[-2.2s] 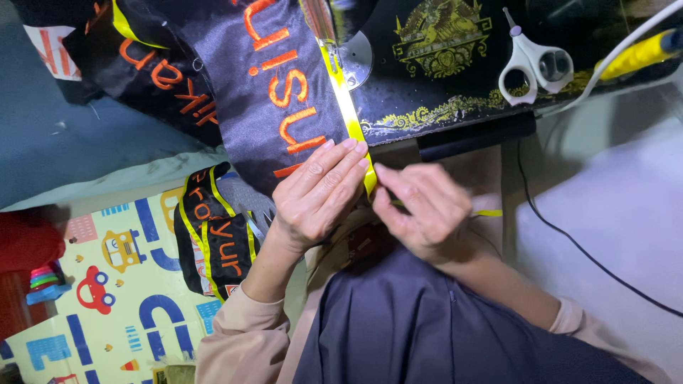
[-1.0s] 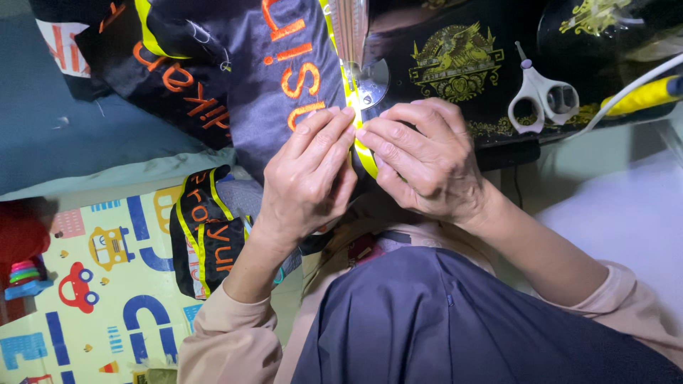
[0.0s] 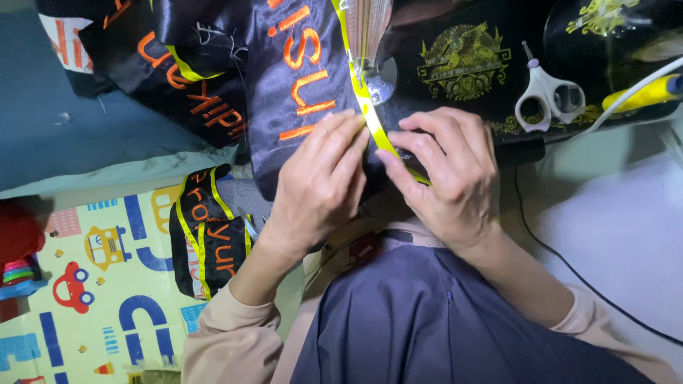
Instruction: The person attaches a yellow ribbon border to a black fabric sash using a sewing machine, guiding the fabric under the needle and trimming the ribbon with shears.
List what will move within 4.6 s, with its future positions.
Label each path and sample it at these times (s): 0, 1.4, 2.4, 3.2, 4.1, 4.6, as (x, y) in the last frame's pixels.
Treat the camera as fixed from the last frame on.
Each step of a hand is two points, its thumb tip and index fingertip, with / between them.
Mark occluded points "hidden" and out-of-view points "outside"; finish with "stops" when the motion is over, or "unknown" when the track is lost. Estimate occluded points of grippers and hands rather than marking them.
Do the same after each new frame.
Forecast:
black satin sash with orange lettering: (301, 91) (305, 102) (314, 103) (314, 92) (304, 79) (315, 117)
yellow ribbon: (378, 133) (358, 158) (382, 155) (382, 160) (373, 143) (389, 151)
left hand: (354, 153)/(368, 129) (343, 155)/(357, 130) (376, 175)/(387, 155) (367, 175)/(380, 155) (364, 135)/(371, 126) (369, 210)/(355, 193)
right hand: (385, 141)/(397, 138) (391, 157)/(385, 162) (395, 175)/(394, 189) (399, 138)/(382, 127) (386, 109)/(370, 97) (411, 164)/(412, 151)

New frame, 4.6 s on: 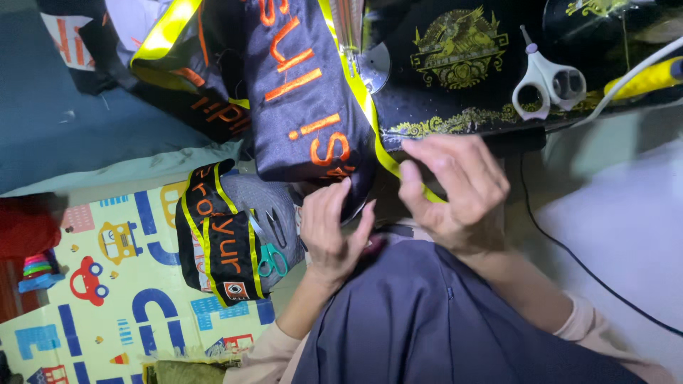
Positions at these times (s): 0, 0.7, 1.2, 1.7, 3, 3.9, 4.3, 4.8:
black satin sash with orange lettering: (307, 112) (326, 167) (320, 140) (315, 134) (330, 111) (318, 101) stops
yellow ribbon: (378, 144) (392, 139) (396, 150) stops
small white scissors: (543, 77) (543, 77) (543, 77) (543, 77) (539, 72) (573, 84) (525, 88) (517, 96)
left hand: (364, 204)/(349, 187) (401, 299)/(403, 279) (391, 255)/(393, 260) (358, 170)/(366, 142) (345, 129)/(353, 121) (346, 133)/(343, 131) (334, 119)/(339, 104) (331, 115)/(335, 114)
right hand: (400, 156)/(402, 143) (361, 176)/(387, 145) (407, 151)/(411, 162) (374, 176)/(396, 183) (513, 103)/(542, 96) (568, 62)/(572, 67) (516, 97)/(535, 95) (504, 111)/(537, 103)

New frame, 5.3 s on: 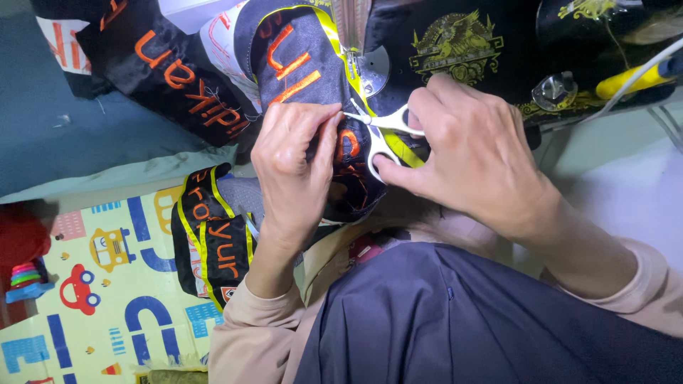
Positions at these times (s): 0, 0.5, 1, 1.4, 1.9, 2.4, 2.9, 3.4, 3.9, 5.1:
black satin sash with orange lettering: (315, 94) (315, 104) (322, 115) (319, 121) (319, 121) (319, 121) (320, 125) (320, 132) (317, 128) (308, 151)
small white scissors: (384, 130) (430, 116) (444, 145) (423, 166) (434, 140) (382, 139) (419, 133) (444, 170) (408, 190) (330, 271)
left hand: (336, 113)/(338, 110) (339, 139)/(347, 130) (366, 162)/(371, 156) (336, 173)/(337, 173) (323, 175)/(326, 182) (323, 174)/(319, 184) (373, 166)/(372, 151) (399, 182)/(399, 179) (362, 202)/(350, 206) (271, 300)/(256, 302)
right hand: (382, 157)/(427, 131) (426, 134)/(460, 138) (437, 156)/(460, 165) (416, 178)/(445, 177) (425, 153)/(456, 159) (381, 162)/(420, 146) (423, 139)/(441, 140) (419, 177)/(459, 176) (398, 198)/(418, 203) (353, 276)/(357, 265)

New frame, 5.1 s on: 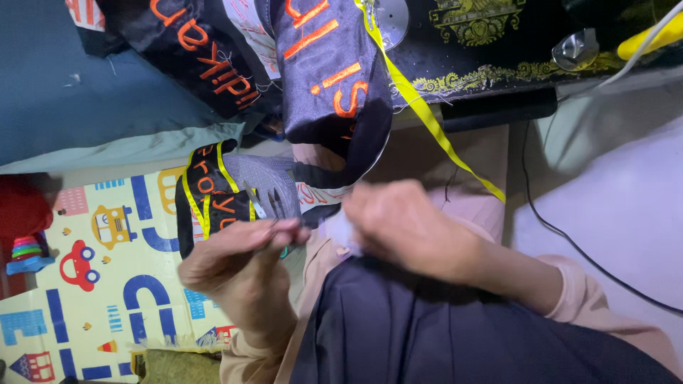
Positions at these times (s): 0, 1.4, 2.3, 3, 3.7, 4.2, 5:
black satin sash with orange lettering: (333, 80) (346, 63) (365, 56) (361, 89) (374, 46) (362, 56) (362, 61)
yellow ribbon: (423, 112) (423, 112) (423, 112) (423, 112) (423, 112) (417, 91) (422, 121)
small white scissors: (339, 229) outside stops
left hand: (288, 230)/(272, 233) (412, 116)/(406, 91) (415, 163)/(400, 165) (445, 195)/(452, 185) (410, 111)/(421, 78) (399, 123)/(410, 100) (347, 90)/(312, 56)
right hand: (362, 235)/(368, 223) (455, 70)/(466, 28) (587, 138)/(583, 136) (578, 137)/(586, 141) (430, 150)/(439, 161) (437, 70)/(450, 79) (409, 122)/(455, 126)

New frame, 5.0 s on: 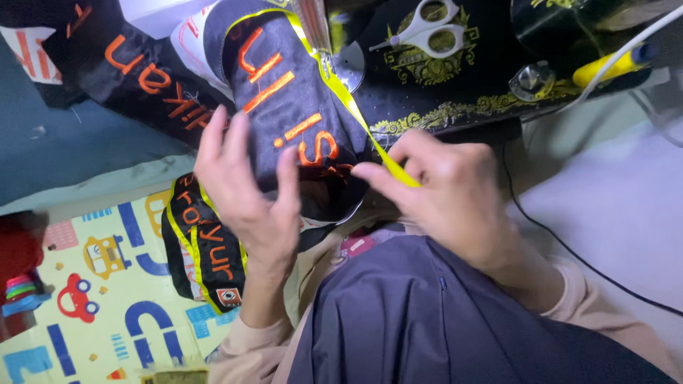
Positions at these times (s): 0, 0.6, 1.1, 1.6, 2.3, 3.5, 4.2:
black satin sash with orange lettering: (301, 119) (299, 133) (282, 114) (293, 118) (295, 114) (292, 113) (285, 115)
small white scissors: (423, 33) (423, 33) (423, 33) (426, 43) (472, 68) (535, 71) (518, 67)
left hand: (289, 149)/(246, 122) (270, 192)/(245, 171) (324, 144)/(351, 106) (339, 142)/(359, 115) (341, 141)/(361, 116) (340, 142)/(361, 120) (343, 151)/(350, 134)
right hand: (358, 173)/(404, 175) (378, 171)/(398, 216) (375, 182)/(399, 195) (424, 70)/(443, 37) (505, 63)/(508, 61) (520, 64)/(539, 46) (502, 56)/(528, 48)

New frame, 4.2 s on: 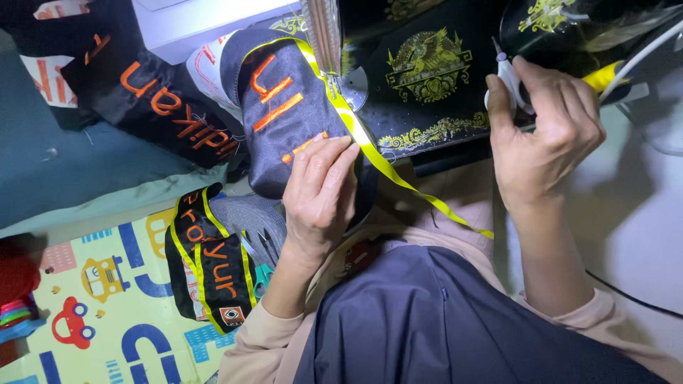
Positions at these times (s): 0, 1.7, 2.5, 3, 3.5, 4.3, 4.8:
black satin sash with orange lettering: (293, 130) (305, 140) (301, 137) (297, 127) (291, 131) (289, 131) (287, 138)
yellow ribbon: (378, 160) (378, 160) (378, 160) (378, 160) (354, 167) (332, 182) (327, 185)
right hand: (493, 72)/(516, 64) (360, 214)/(348, 208) (377, 215)/(377, 210) (384, 204)/(368, 192) (364, 184)/(368, 192) (357, 123)/(355, 121) (363, 157)/(358, 128)

